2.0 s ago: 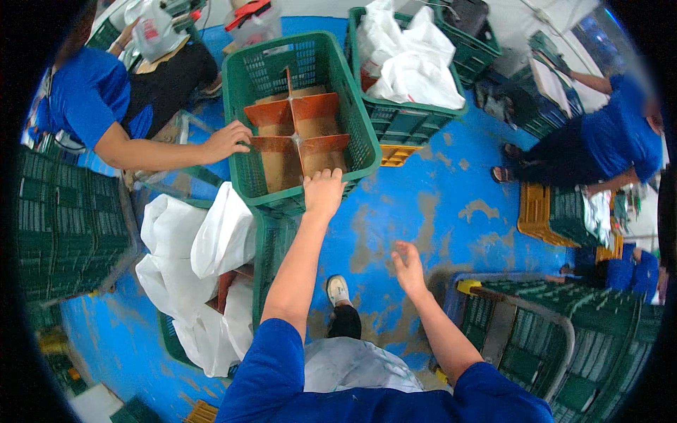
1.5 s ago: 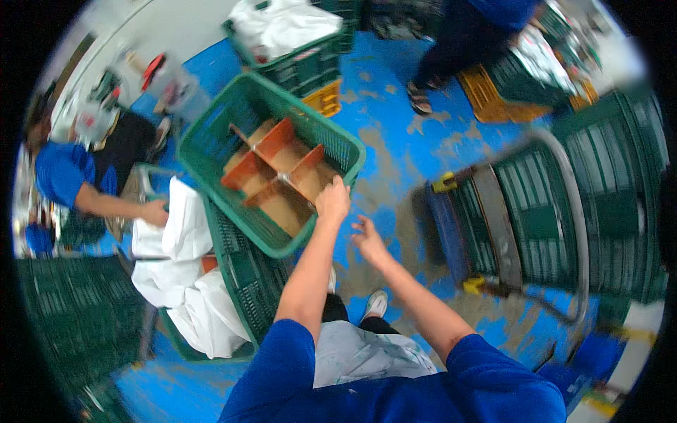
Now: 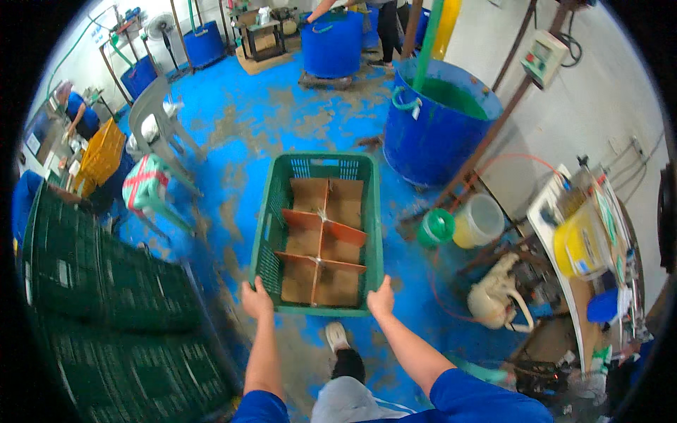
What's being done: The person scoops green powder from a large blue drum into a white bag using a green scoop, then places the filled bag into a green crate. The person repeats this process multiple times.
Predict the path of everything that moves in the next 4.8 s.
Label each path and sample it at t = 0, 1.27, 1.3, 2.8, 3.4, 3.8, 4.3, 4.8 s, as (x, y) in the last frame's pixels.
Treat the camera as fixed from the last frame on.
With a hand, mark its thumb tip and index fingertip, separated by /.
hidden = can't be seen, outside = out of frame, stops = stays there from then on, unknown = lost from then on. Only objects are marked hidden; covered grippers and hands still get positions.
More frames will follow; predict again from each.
green crate with dividers: (319, 233) (293, 79) (293, 78) (282, 48) (250, 41) (240, 42) (240, 17) (240, 17)
left hand: (258, 278)/(252, 287) (263, 114)/(256, 117) (263, 113)/(257, 117) (279, 65)/(277, 73) (254, 52)/(253, 59) (245, 54)/(243, 59) (238, 28)/(238, 29) (228, 9)/(225, 11)
right hand: (373, 292)/(384, 277) (332, 108)/(341, 103) (332, 107)/(341, 102) (315, 54)/(315, 53) (273, 42)/(272, 42) (261, 36)/(261, 39) (234, 9)/(234, 12) (244, 8)/(246, 9)

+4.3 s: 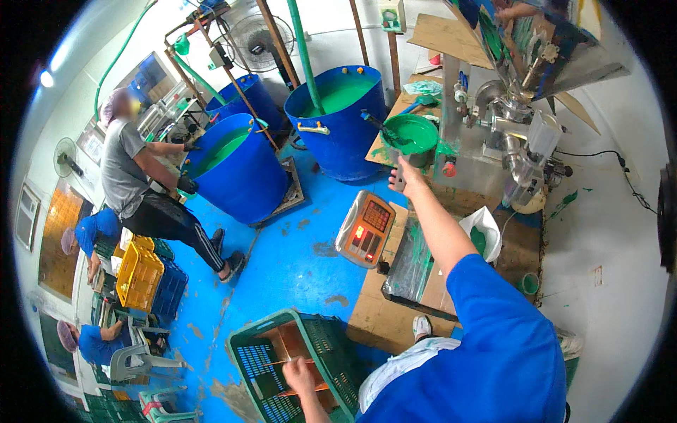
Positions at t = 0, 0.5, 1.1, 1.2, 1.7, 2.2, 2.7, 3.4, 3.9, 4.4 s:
green-coated scoop with grey handle: (409, 139) (401, 174) (424, 222) (431, 223) (475, 231) (542, 282) (545, 289) (477, 247) (398, 146) (418, 140)
black-handled spatula: (381, 127) (371, 177) (401, 214) (402, 212) (436, 222) (475, 226) (494, 253) (456, 264) (367, 142) (389, 122)
left hand: (300, 360)/(298, 361) (351, 183)/(343, 180) (403, 200)/(399, 205) (403, 196)/(400, 203) (432, 204)/(434, 213) (475, 221)/(471, 224) (495, 260)/(495, 255) (459, 277)/(445, 254) (346, 295)/(341, 295) (360, 322)/(358, 319)
right hand: (399, 159)/(399, 166) (417, 214)/(423, 219) (430, 274)/(435, 279) (436, 277)/(440, 281) (483, 289)/(485, 292) (541, 334)/(542, 339) (545, 339)/(546, 343) (502, 305)/(503, 304) (391, 183)/(395, 189) (466, 215)/(466, 213)

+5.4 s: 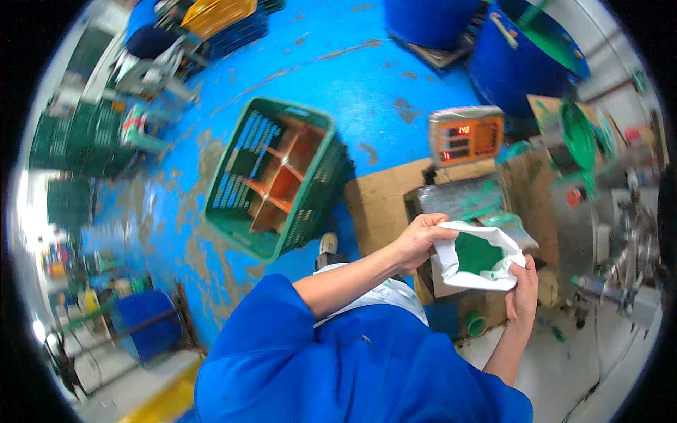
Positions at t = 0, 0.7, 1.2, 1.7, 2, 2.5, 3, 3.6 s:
white bag with green contents: (477, 257) (212, 206) (222, 188) hidden hidden hidden hidden hidden
white bag: hidden hidden hidden hidden (420, 380) (482, 372) (525, 243) (523, 235)
left hand: (454, 235)/(444, 234) (208, 226)/(210, 222) (203, 202)/(197, 198) (359, 128)/(358, 122) (463, 280)/(466, 277) (498, 371)/(500, 355) (547, 233)/(535, 228) (522, 249)/(524, 246)
right hand: (512, 261)/(516, 255) (214, 198)/(214, 192) (237, 163)/(234, 154) (490, 342)/(490, 338) (425, 380)/(418, 379) (480, 374)/(478, 370) (551, 265)/(539, 261) (543, 260)/(534, 265)

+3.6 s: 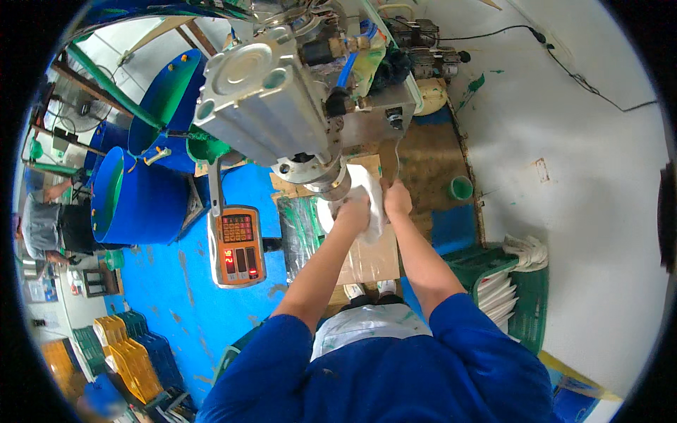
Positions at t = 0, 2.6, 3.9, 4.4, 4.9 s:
left hand: (365, 216)/(363, 210) (92, 96)/(99, 107) (208, 305)/(209, 305) (209, 299)/(212, 301) (179, 273)/(185, 283)

